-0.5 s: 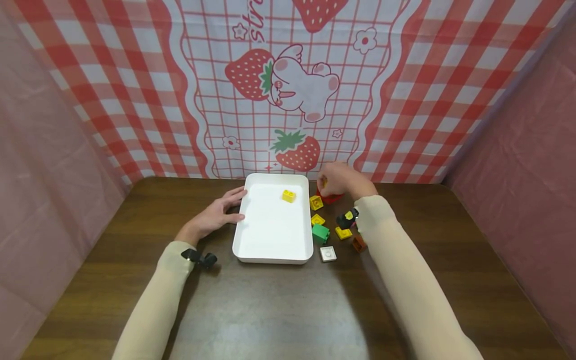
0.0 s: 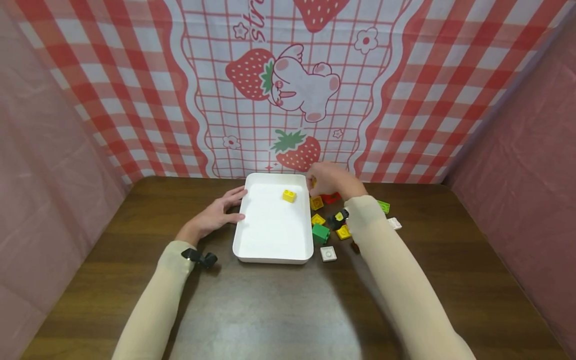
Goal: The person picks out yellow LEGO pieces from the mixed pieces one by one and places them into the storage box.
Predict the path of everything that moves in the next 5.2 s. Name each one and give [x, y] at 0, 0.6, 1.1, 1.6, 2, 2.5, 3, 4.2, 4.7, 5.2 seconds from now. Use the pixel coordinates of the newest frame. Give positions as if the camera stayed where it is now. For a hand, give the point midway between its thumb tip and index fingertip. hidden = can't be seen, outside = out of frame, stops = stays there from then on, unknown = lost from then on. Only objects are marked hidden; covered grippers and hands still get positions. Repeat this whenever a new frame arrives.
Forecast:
yellow LEGO brick: [312, 182] [298, 184] [287, 185] [283, 187] [282, 196] hidden hidden [284, 211] [284, 210] [289, 211]
right hand: [316, 194] [302, 197] [292, 198] [290, 201] [289, 206] [293, 212] [291, 217] [289, 218] stops

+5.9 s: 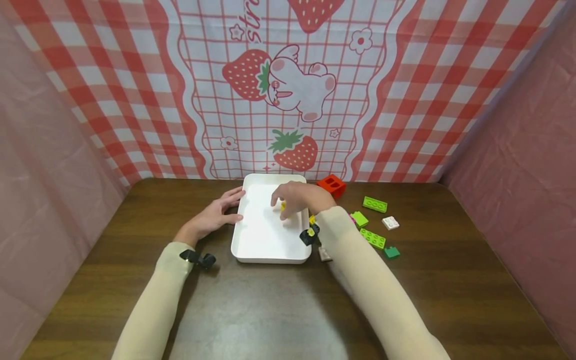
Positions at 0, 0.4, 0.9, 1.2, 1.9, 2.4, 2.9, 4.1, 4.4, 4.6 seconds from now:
right hand: [282, 213] [283, 209] [286, 203] [290, 202] [302, 203] [312, 202] [320, 205] [316, 220] stops

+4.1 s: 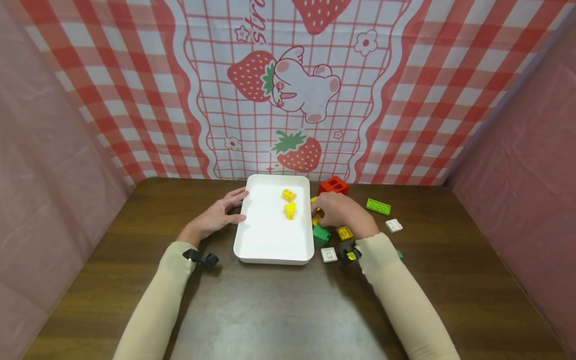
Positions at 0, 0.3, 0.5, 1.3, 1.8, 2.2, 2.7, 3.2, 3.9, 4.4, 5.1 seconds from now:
flat yellow square LEGO tile: [317, 221] [317, 221] [317, 221] [318, 222] [319, 223] [319, 223] [319, 223] [320, 221] [326, 208] [323, 207] [328, 188]
right hand: [319, 221] [318, 222] [318, 223] [319, 226] [319, 230] [320, 231] [320, 232] [321, 230] [324, 216] [322, 214] [324, 197]

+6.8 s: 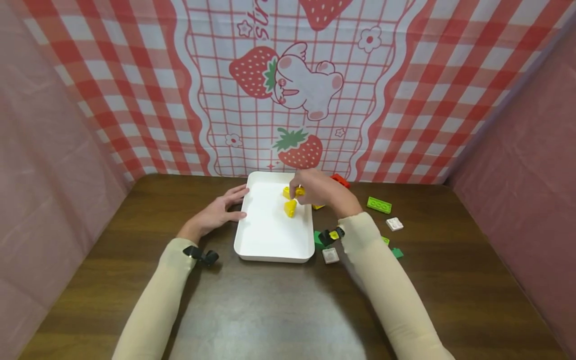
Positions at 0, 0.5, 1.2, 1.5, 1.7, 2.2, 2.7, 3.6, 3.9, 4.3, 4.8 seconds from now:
flat yellow square LEGO tile: [300, 191] [287, 188] [281, 195] [280, 203] [280, 208] [280, 216] [280, 223] stops
right hand: [300, 201] [287, 198] [282, 205] [282, 213] [282, 217] [283, 226] [285, 231] [286, 236] stops

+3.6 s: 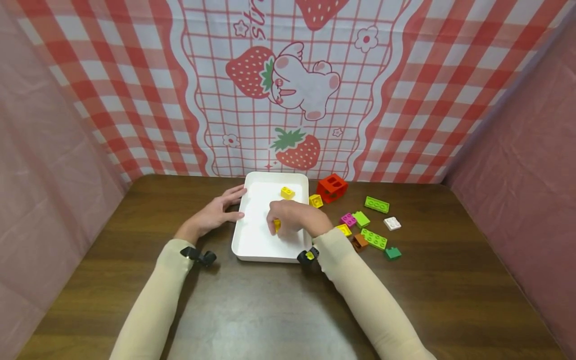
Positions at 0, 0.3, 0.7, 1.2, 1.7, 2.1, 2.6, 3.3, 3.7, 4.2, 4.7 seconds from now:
right hand: [283, 236] [283, 236] [280, 237] [279, 236] [277, 234] [276, 229] [275, 220] [279, 220] [285, 217] [295, 218] [307, 220]

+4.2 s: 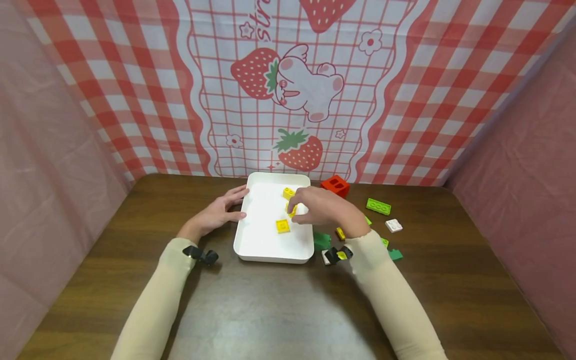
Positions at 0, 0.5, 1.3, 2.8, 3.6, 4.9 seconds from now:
right hand: [297, 219] [309, 221] [323, 227] [341, 231] [341, 235] [342, 240]

